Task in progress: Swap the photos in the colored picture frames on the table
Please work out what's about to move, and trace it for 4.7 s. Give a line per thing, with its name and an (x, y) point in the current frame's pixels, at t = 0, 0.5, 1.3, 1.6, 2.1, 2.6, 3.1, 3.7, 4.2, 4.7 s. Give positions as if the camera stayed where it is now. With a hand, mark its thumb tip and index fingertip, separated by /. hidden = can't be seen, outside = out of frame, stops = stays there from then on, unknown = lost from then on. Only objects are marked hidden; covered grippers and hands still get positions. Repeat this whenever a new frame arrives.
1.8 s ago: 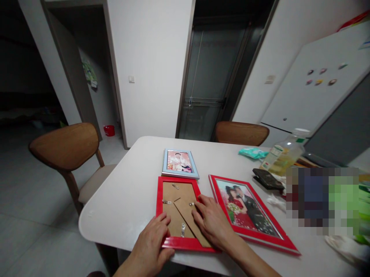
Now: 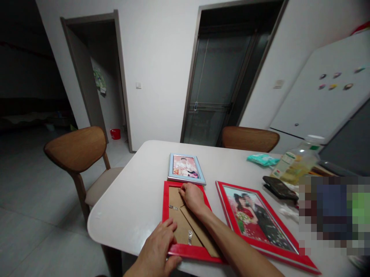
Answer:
red picture frame with purple couple photo: (190, 217) (191, 217) (242, 209) (260, 210) (251, 212) (256, 213) stops
light blue picture frame: (186, 168) (186, 168) (186, 168) (186, 168) (186, 168) (186, 167) (178, 178) (187, 222) (186, 226) (186, 227)
pink portrait photo with cream backing paper: (186, 167) (186, 167) (186, 167) (186, 167) (186, 167) (186, 167) (181, 178) hidden hidden hidden
left hand: (176, 259)/(178, 245) (179, 258)/(179, 234) (236, 237)/(215, 200) (249, 237)/(237, 205) (221, 222)/(211, 201) (178, 190)/(175, 189) (182, 202)/(177, 187) (205, 273)/(220, 260) outside/(211, 266) (177, 275)/(171, 257)
right hand: (182, 189)/(182, 191) (198, 184)/(195, 185) (255, 209)/(251, 196) (275, 206)/(270, 198) (254, 197)/(251, 188) (189, 183)/(185, 180) (188, 208)/(185, 187) (215, 237)/(213, 216) (211, 231)/(203, 217) (199, 213)/(195, 212)

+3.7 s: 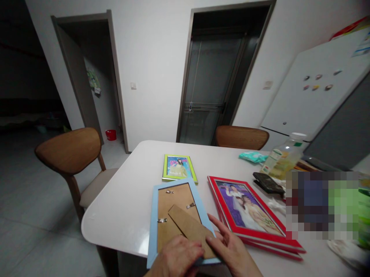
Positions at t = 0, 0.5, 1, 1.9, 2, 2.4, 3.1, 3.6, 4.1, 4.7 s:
light blue picture frame: (180, 219) (179, 223) (179, 224) (176, 224) (178, 223) (177, 223) (178, 221) (190, 211) (182, 221) (185, 222)
brown backing board of the blue frame: (180, 218) (179, 222) (179, 222) (177, 220) (177, 220) (177, 220) (177, 219) (167, 217) (130, 212) (122, 213)
left hand: (196, 266)/(210, 253) (189, 273)/(202, 259) (170, 271)/(165, 254) (171, 272)/(164, 254) (171, 272)/(165, 253) (171, 272)/(166, 252) (171, 268)/(168, 249) (158, 226)/(157, 210) (121, 210)/(121, 204) (200, 252)/(195, 216)
right hand: (206, 232)/(205, 213) (203, 227)/(196, 214) (192, 211)/(189, 210) (164, 220)/(161, 220) (161, 217)/(160, 219) (161, 215)/(160, 219) (183, 232)/(182, 219) (180, 232)/(173, 216) (201, 218)/(199, 202) (200, 209)/(206, 190)

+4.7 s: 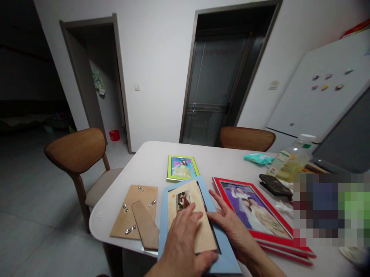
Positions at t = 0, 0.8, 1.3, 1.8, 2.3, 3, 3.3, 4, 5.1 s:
brown backing board of the blue frame: (138, 212) (138, 212) (138, 212) (138, 212) (138, 212) (138, 212) (137, 211) (164, 215) (185, 219)
pink portrait photo with cream backing paper: (190, 215) (157, 216) (157, 216) (166, 196) (195, 223) (187, 219) (187, 220) (187, 220) hidden
left hand: (207, 252)/(202, 216) (139, 233)/(138, 224) (164, 250)/(164, 225) (156, 214)/(159, 197) (174, 242)/(177, 221) (173, 250)/(180, 232) (128, 245)/(132, 222) (161, 246)/(159, 221) (180, 264)/(175, 242)
right hand: (207, 210)/(211, 191) (209, 219)/(207, 208) (179, 217)/(176, 201) (181, 205)/(184, 194) (206, 211)/(207, 197) (195, 216)/(195, 207) (163, 225)/(162, 212) (187, 244)/(176, 223) (199, 217)/(195, 208)

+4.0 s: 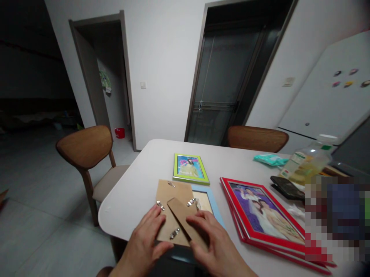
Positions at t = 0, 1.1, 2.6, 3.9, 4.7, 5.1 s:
light blue picture frame: (199, 219) (195, 218) (194, 218) (193, 209) (274, 203) (264, 209)
brown backing board of the blue frame: (175, 212) (194, 217) (193, 217) (192, 207) hidden hidden
pink portrait photo with cream backing paper: (202, 205) hidden hidden hidden (272, 202) (264, 208)
left hand: (169, 242)/(166, 218) (188, 262)/(183, 239) (187, 261)/(182, 242) (184, 245)/(184, 236) (258, 227)/(244, 198) (235, 216)/(224, 196)
right hand: (196, 242)/(184, 221) (207, 216)/(202, 207) (179, 220)/(176, 217) (216, 191)/(210, 187) (293, 205)/(282, 197) (290, 205)/(286, 201)

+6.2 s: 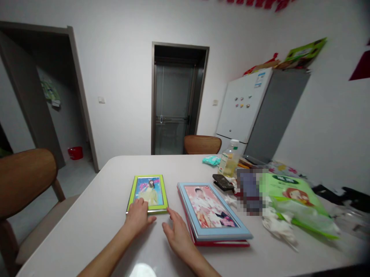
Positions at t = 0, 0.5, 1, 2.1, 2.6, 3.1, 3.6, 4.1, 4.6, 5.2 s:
lime green picture frame: (148, 193) (144, 229) (123, 214) (137, 236) (138, 236) (137, 237) (136, 236) (138, 239) (139, 238) (143, 238)
brown backing board of the green frame: hidden hidden hidden (136, 235) (136, 235) (136, 235) (136, 235) (136, 235) (136, 237) (103, 244)
yellow-dress photo with cream backing paper: (148, 192) (145, 227) hidden hidden hidden hidden hidden hidden hidden (141, 220)
left hand: (154, 217)/(149, 208) outside/(161, 268) (116, 241)/(115, 218) (117, 276)/(119, 253) outside/(117, 276) outside outside outside outside/(119, 259) (92, 250)/(100, 247)
right hand: (166, 223)/(166, 208) (167, 227)/(168, 213) (150, 224)/(151, 208) (137, 260)/(130, 256) (147, 233)/(143, 229) (149, 222)/(146, 220) (120, 229)/(123, 232) (137, 211)/(137, 209) (140, 246)/(139, 232) (132, 241)/(130, 227)

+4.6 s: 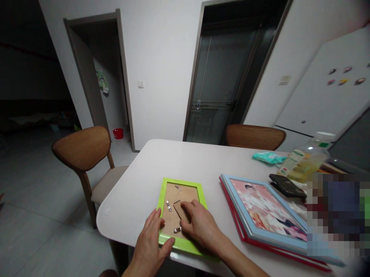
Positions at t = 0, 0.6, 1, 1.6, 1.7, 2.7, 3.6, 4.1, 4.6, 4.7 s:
lime green picture frame: (184, 213) (192, 215) (187, 215) (192, 213) (191, 213) (192, 218) (190, 221) stops
brown backing board of the green frame: (184, 212) (163, 208) (140, 209) (138, 211) stops
yellow-dress photo with cream backing paper: hidden (189, 198) (189, 198) (189, 209) (188, 208) (159, 205) (194, 195) (199, 210) (207, 218) (207, 219)
left hand: (168, 238)/(166, 223) (148, 209)/(152, 209) (128, 206)/(126, 200) (187, 236)/(184, 208) (198, 239)/(196, 211) (145, 205)/(145, 195) (166, 211)/(164, 199) (172, 222)/(174, 209) (184, 248)/(180, 235) (181, 246)/(176, 230)
right hand: (185, 220)/(182, 208) (181, 213)/(178, 201) (207, 213)/(206, 195) (207, 205)/(212, 187) (205, 204)/(210, 186) (214, 210)/(211, 197) (186, 207)/(177, 205) (197, 198)/(182, 193) (213, 195)/(205, 192) (212, 196)/(206, 194)

